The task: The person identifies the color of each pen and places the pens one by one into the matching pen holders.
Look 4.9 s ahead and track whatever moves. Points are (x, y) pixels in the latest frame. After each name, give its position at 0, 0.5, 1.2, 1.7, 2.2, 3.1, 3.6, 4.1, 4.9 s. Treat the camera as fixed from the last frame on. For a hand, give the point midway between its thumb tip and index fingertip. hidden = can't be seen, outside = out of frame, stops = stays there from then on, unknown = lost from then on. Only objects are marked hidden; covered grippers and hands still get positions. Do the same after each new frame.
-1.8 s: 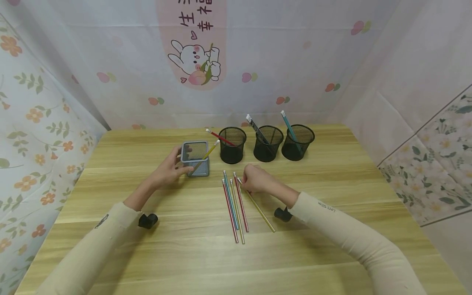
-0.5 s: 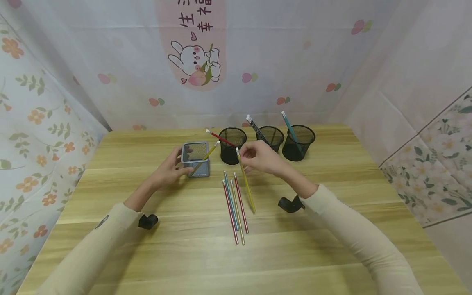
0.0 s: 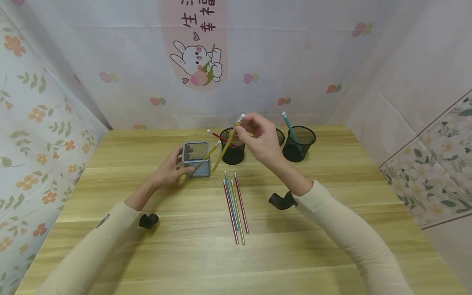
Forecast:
yellow pencil: (228, 143) (218, 137) (209, 143) (204, 149) stops
right hand: (239, 128) (230, 121) (217, 131) (211, 141) (218, 156) (237, 178) (239, 185) stops

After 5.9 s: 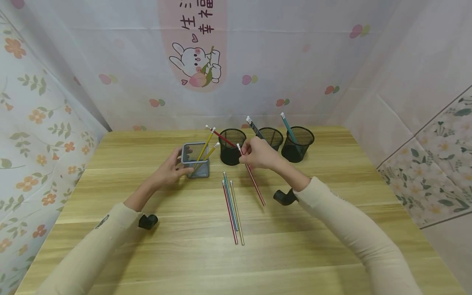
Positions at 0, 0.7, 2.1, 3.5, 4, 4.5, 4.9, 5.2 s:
red pencil: (251, 175) (242, 139) (234, 138) (227, 144) stops
right hand: (245, 158) (243, 125) (232, 129) (240, 145) (240, 153) (241, 164) (241, 175) (237, 184)

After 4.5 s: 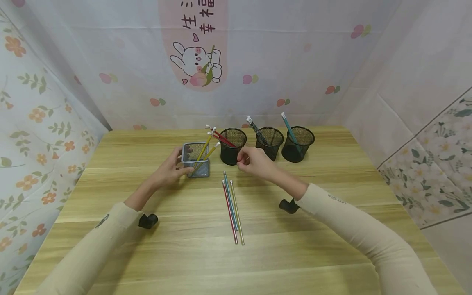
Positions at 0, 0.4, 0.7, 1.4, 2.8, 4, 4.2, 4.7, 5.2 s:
yellow pencil: (237, 213) (237, 213) (237, 213) (242, 210) (250, 199) (242, 127) (240, 122) (234, 118) (231, 121)
right hand: (241, 164) (241, 175) (238, 184) (239, 193) (242, 180) (253, 110) (251, 105) (247, 101) (245, 105)

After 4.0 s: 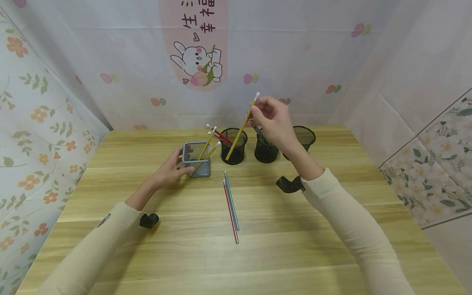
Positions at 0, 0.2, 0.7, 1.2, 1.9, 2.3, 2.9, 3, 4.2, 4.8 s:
yellow pencil: (243, 127) (240, 122) (234, 118) (232, 121) (211, 141) (206, 148) stops
right hand: (254, 109) (251, 105) (247, 101) (245, 105) (219, 131) (214, 141) (217, 151) (217, 154) (230, 182) (228, 182)

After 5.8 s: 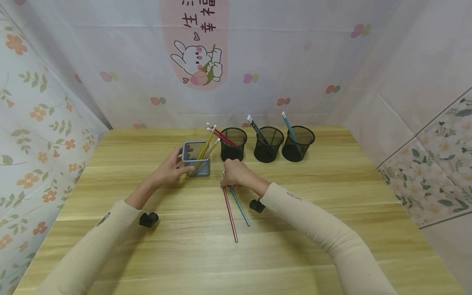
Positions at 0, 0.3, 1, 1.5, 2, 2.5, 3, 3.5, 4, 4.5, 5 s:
teal pencil: (236, 199) (237, 199) (252, 193) (264, 180) (278, 149) (297, 117) (298, 114) (294, 129) (293, 136) stops
right hand: (227, 183) (229, 183) (244, 176) (258, 162) (278, 135) (302, 100) (304, 97) (294, 117) (290, 128) (290, 126) (286, 124)

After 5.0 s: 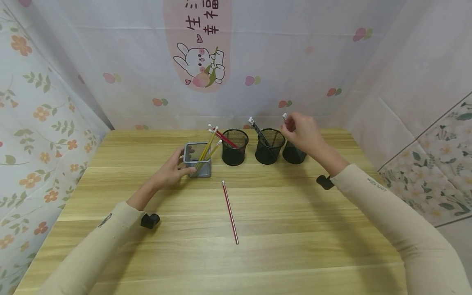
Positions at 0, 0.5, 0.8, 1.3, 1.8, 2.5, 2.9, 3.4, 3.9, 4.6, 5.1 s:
red pencil: (230, 212) (230, 212) (230, 212) (230, 212) (230, 212) (231, 212) (234, 211) (235, 210) (241, 197) (245, 135) (242, 120)
right hand: (287, 126) (274, 136) (259, 152) (243, 173) (236, 185) (230, 198) (230, 199) (230, 199) (236, 183) (247, 125) (244, 111)

